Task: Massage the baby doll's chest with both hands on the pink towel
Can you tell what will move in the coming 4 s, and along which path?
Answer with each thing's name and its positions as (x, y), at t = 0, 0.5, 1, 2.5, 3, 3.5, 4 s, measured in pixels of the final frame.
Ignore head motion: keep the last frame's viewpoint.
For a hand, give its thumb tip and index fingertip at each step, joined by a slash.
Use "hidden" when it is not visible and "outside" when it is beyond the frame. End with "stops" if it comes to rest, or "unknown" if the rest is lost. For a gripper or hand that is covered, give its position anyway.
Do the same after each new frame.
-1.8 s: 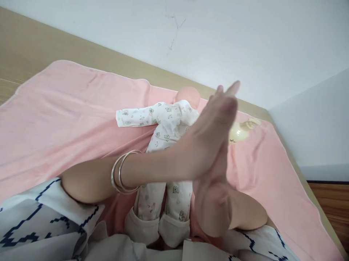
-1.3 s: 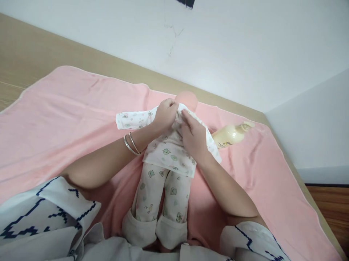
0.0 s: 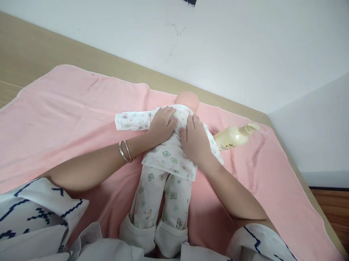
left hand: (174, 116)/(177, 111) (177, 120)/(177, 112) (178, 117)/(178, 111) (177, 115)/(180, 121) (176, 116)/(178, 110) (177, 119)/(178, 109) (179, 122)/(179, 111)
right hand: (181, 127)/(187, 115) (183, 121)/(187, 110) (179, 132)/(181, 120) (176, 136)/(182, 120) (184, 122)/(189, 111) (184, 123)/(189, 111) (183, 126)/(188, 113)

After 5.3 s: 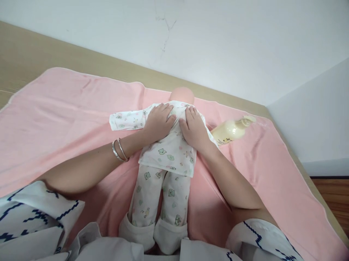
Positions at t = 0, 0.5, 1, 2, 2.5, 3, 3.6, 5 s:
left hand: (172, 113)/(173, 108) (172, 114)/(173, 107) (176, 122)/(177, 109) (172, 120)/(176, 109) (175, 124)/(176, 109) (172, 116)/(175, 108) (172, 116)/(174, 107) (171, 117)/(172, 124)

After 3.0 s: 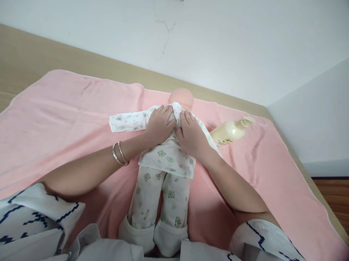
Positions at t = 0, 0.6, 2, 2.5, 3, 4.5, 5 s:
left hand: (172, 117)/(175, 109) (172, 117)/(173, 108) (171, 118)/(172, 125) (171, 116)/(173, 117) stops
right hand: (176, 125)/(179, 112) (178, 122)/(182, 109) (179, 121)/(183, 114) (179, 119)/(181, 113) (176, 127)/(180, 115) (177, 124)/(177, 116) (179, 118)/(182, 110)

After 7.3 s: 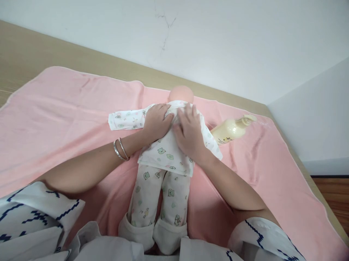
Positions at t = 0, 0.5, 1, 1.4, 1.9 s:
left hand: (170, 112)/(172, 110) (170, 112)/(172, 110) (169, 112)/(171, 111) (186, 109)/(192, 102) (235, 90)/(252, 104)
right hand: (177, 122)/(178, 106) (174, 124)/(175, 108) (176, 122)/(177, 109) (190, 139)/(180, 125) (243, 94)/(228, 99)

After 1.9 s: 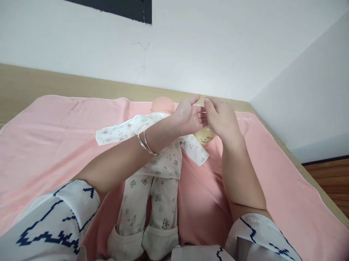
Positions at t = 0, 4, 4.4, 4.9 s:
left hand: (200, 95)/(217, 104) (130, 99)/(148, 86) (152, 116)/(157, 117) (153, 119)/(157, 121)
right hand: (207, 97)/(199, 103) (128, 163)/(123, 123) (156, 125)/(153, 115) (154, 134)/(156, 121)

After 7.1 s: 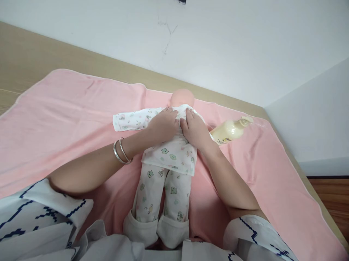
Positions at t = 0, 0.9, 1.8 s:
left hand: (174, 118)/(176, 121) (173, 114)/(172, 121) (174, 112)/(174, 114)

